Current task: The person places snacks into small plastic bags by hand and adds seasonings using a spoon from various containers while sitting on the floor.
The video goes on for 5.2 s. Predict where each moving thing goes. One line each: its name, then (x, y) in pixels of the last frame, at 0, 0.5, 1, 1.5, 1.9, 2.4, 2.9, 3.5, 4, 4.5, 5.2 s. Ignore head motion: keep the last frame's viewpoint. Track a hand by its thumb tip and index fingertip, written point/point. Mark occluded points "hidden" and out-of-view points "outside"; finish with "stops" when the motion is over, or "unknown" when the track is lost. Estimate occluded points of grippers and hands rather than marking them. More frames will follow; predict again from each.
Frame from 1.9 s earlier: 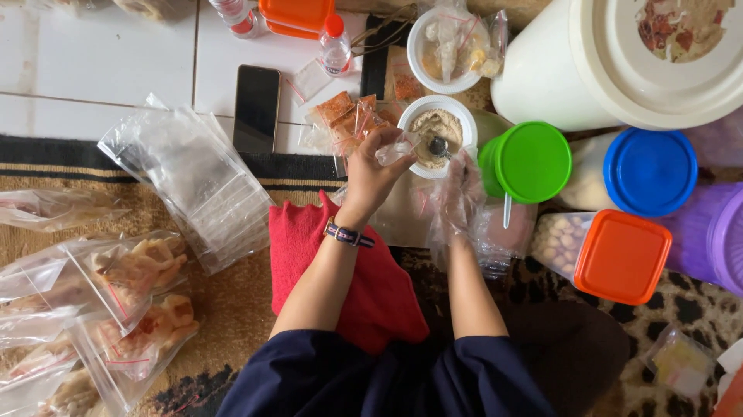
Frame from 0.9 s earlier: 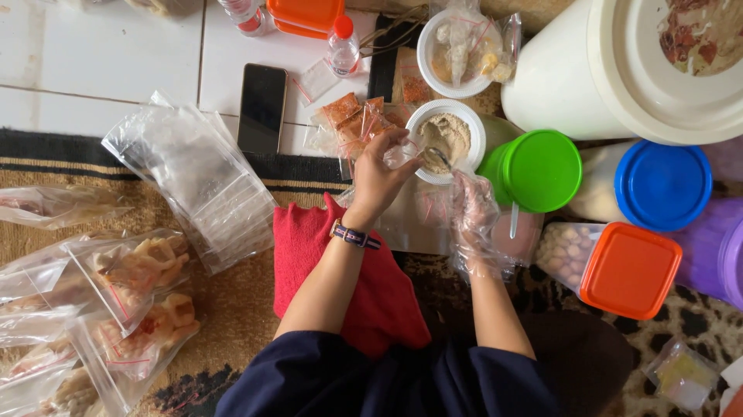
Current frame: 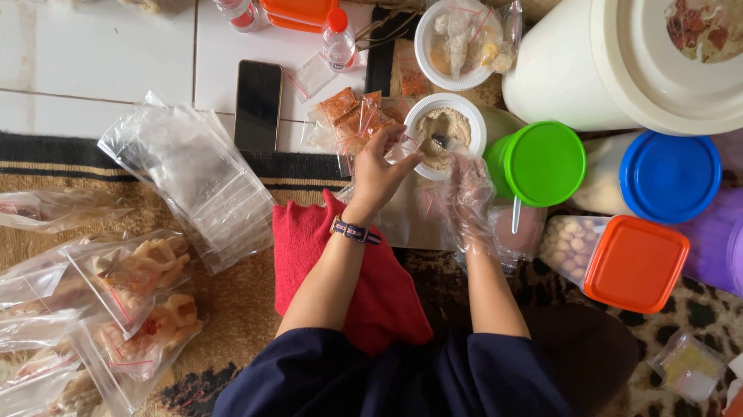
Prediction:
metal spoon: (445, 144) (437, 157) (432, 147) (444, 170) (453, 165) (444, 166) (446, 171) (448, 168) (436, 172) (440, 169) (448, 171)
small clear zip bag: (403, 148) (402, 149) (402, 150) (405, 152) (406, 154) (413, 160) (403, 150) (409, 154) (405, 152) (410, 153) (413, 152)
left hand: (421, 158)/(404, 129) (421, 157)/(404, 128) (420, 157)/(404, 129) (423, 161)/(407, 131) (423, 165)/(409, 135) (426, 175)/(413, 152) (418, 161)/(402, 137) (416, 168)/(410, 140) (410, 166)/(404, 139) (414, 168)/(408, 133) (413, 167)/(411, 134)
right hand: (450, 156)/(450, 152) (449, 171)/(449, 166) (437, 169)/(437, 160) (458, 181)/(461, 172) (464, 180)/(468, 177) (444, 179)/(447, 172) (462, 189)/(460, 183) (459, 179)/(451, 178) (441, 185)/(443, 181) (456, 171)/(452, 173) (471, 178)/(463, 177)

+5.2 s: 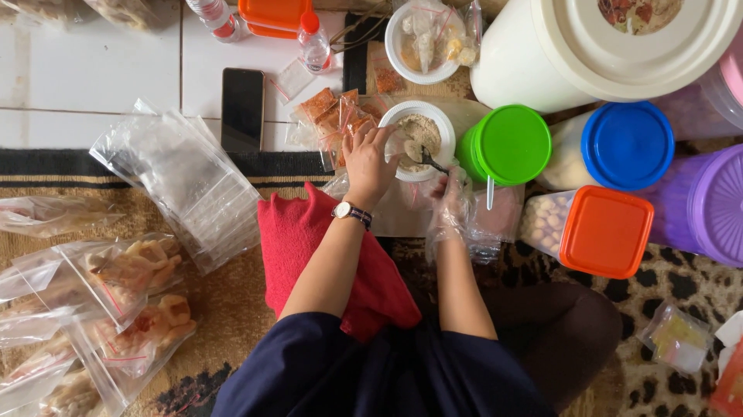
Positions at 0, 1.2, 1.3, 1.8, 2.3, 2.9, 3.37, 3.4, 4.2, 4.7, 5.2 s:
metal spoon: (432, 162) (431, 165) (429, 164) (414, 139) (408, 134) (429, 118) (405, 167) (404, 168) (412, 145) stops
small clear zip bag: (397, 146) (405, 152) (406, 153) (407, 145) (408, 146) (408, 135) (392, 130) (391, 130) (415, 146) (420, 198) (428, 194)
left hand: (398, 160)/(394, 129) (398, 168)/(406, 142) (398, 168)/(406, 142) (421, 157)/(411, 128) (429, 147)/(415, 122) (422, 138)/(408, 116) (403, 138)/(393, 118) (403, 138)/(392, 117) (426, 156)/(412, 123) (432, 212)/(427, 184) (431, 206)/(419, 178)
right hand: (453, 166)/(446, 167) (453, 167)/(448, 168) (450, 165)/(444, 167) (423, 119)/(425, 120) (415, 131)/(420, 125) (438, 124)/(438, 120) (417, 190)/(418, 165) (415, 190)/(417, 165) (417, 224)/(443, 192) (407, 215)/(424, 194) (429, 208)/(429, 208)

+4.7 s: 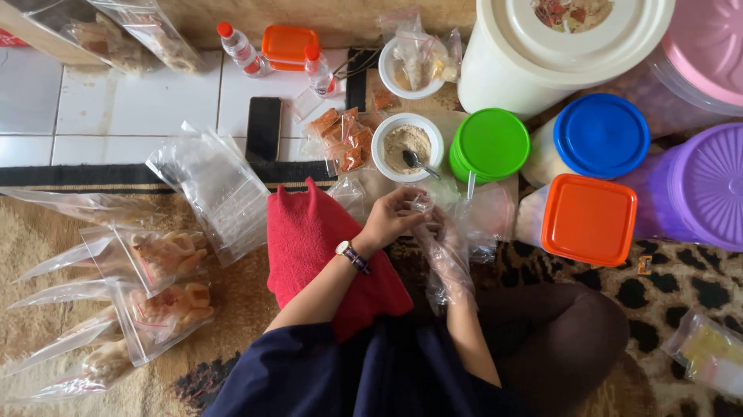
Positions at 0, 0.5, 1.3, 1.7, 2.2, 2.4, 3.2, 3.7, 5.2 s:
small clear zip bag: (418, 205) (426, 201) (441, 213) (433, 216) (435, 209) (435, 207) (413, 226) (411, 227) (406, 212)
left hand: (430, 217)/(425, 193) (429, 212)/(419, 190) (436, 227)/(435, 213) (427, 229)/(421, 225) (433, 217)/(430, 213) (424, 213)/(431, 209) (322, 243)/(289, 203) (302, 343)/(270, 280) (319, 216)/(282, 176)
right hand: (405, 219)/(423, 202) (424, 213)/(427, 214) (428, 219)/(438, 226) (414, 230)/(424, 234) (416, 223)/(431, 228) (421, 226)/(427, 228) (410, 225)/(418, 226) (410, 231)/(415, 227) (403, 227)/(410, 225)

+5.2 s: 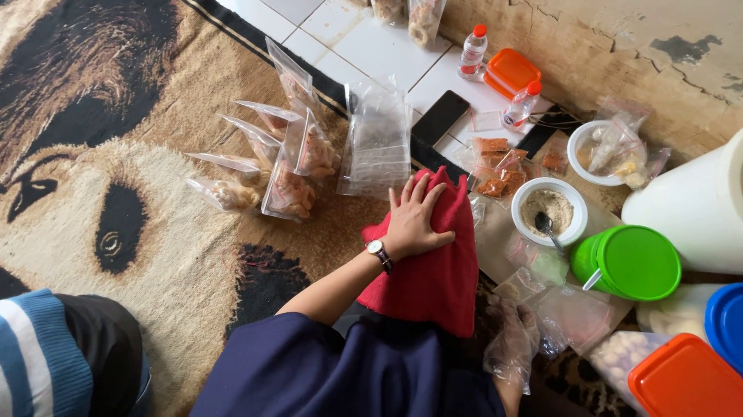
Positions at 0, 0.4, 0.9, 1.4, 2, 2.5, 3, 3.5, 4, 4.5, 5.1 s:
small clear zip bag: (519, 290) (536, 291) (533, 293) (539, 300) (532, 293) (539, 299) (538, 301) (543, 304) (529, 305) stops
left hand: (455, 239)/(449, 187) (521, 291)/(539, 250) (514, 301)/(509, 288) (518, 304)/(516, 294) (512, 304)/(510, 290) (517, 303)/(512, 294) (522, 303)/(516, 297) (523, 293)/(522, 292) (521, 295)/(518, 295) (523, 298)/(521, 296) (530, 295)/(523, 295)
right hand: (507, 300)/(514, 302) (514, 287)/(514, 299) (535, 297)/(532, 297) (530, 296)/(530, 299) (536, 301)/(536, 303) (542, 300)/(542, 299) (543, 299)/(538, 302) (566, 295)/(558, 295) (543, 302)/(537, 306) (558, 301)/(546, 302) (551, 301)/(546, 303)

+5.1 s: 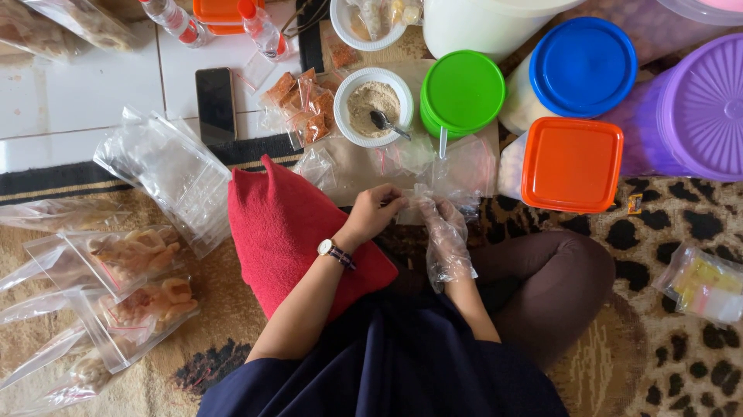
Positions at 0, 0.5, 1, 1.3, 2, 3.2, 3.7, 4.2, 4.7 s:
right hand: (418, 192)/(418, 195) (420, 195)/(421, 201) (411, 194)/(415, 201) (413, 195)/(416, 202) (404, 196)/(408, 204) (405, 195)/(410, 198) (400, 200)/(403, 204) (408, 195)/(411, 198) (412, 194)/(415, 198)

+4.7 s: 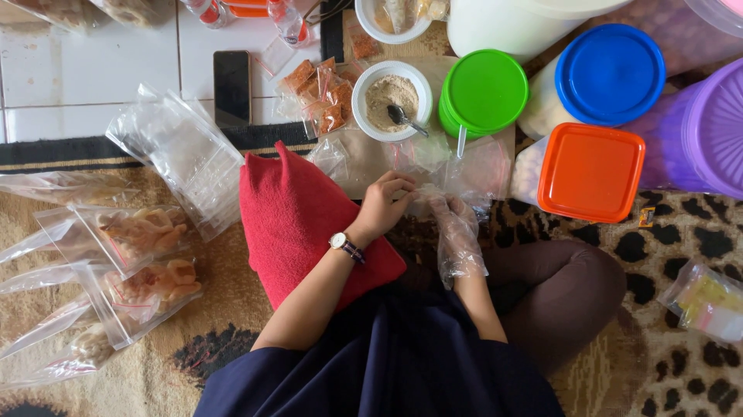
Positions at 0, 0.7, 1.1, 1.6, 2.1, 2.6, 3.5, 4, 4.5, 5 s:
small clear zip bag: (425, 200) (427, 202) (426, 201) (425, 199) (422, 199) (418, 197) (357, 165) (365, 160) (389, 160) (389, 160)
left hand: (416, 190)/(414, 194) (417, 196)/(416, 195) (415, 197)/(412, 197) (408, 188)/(408, 189) (411, 189)/(408, 190) (409, 190)/(404, 191) (343, 157)/(338, 155) (345, 153)/(341, 149) (360, 134)/(362, 128) (372, 139)/(379, 110)
right hand: (426, 191)/(427, 196) (424, 194)/(425, 202) (426, 192)/(427, 199) (433, 194)/(434, 199) (428, 193)/(428, 196) (424, 191)/(422, 193) (434, 190)/(429, 176) (442, 180)/(436, 173) (450, 184)/(446, 180) (454, 188)/(448, 195)

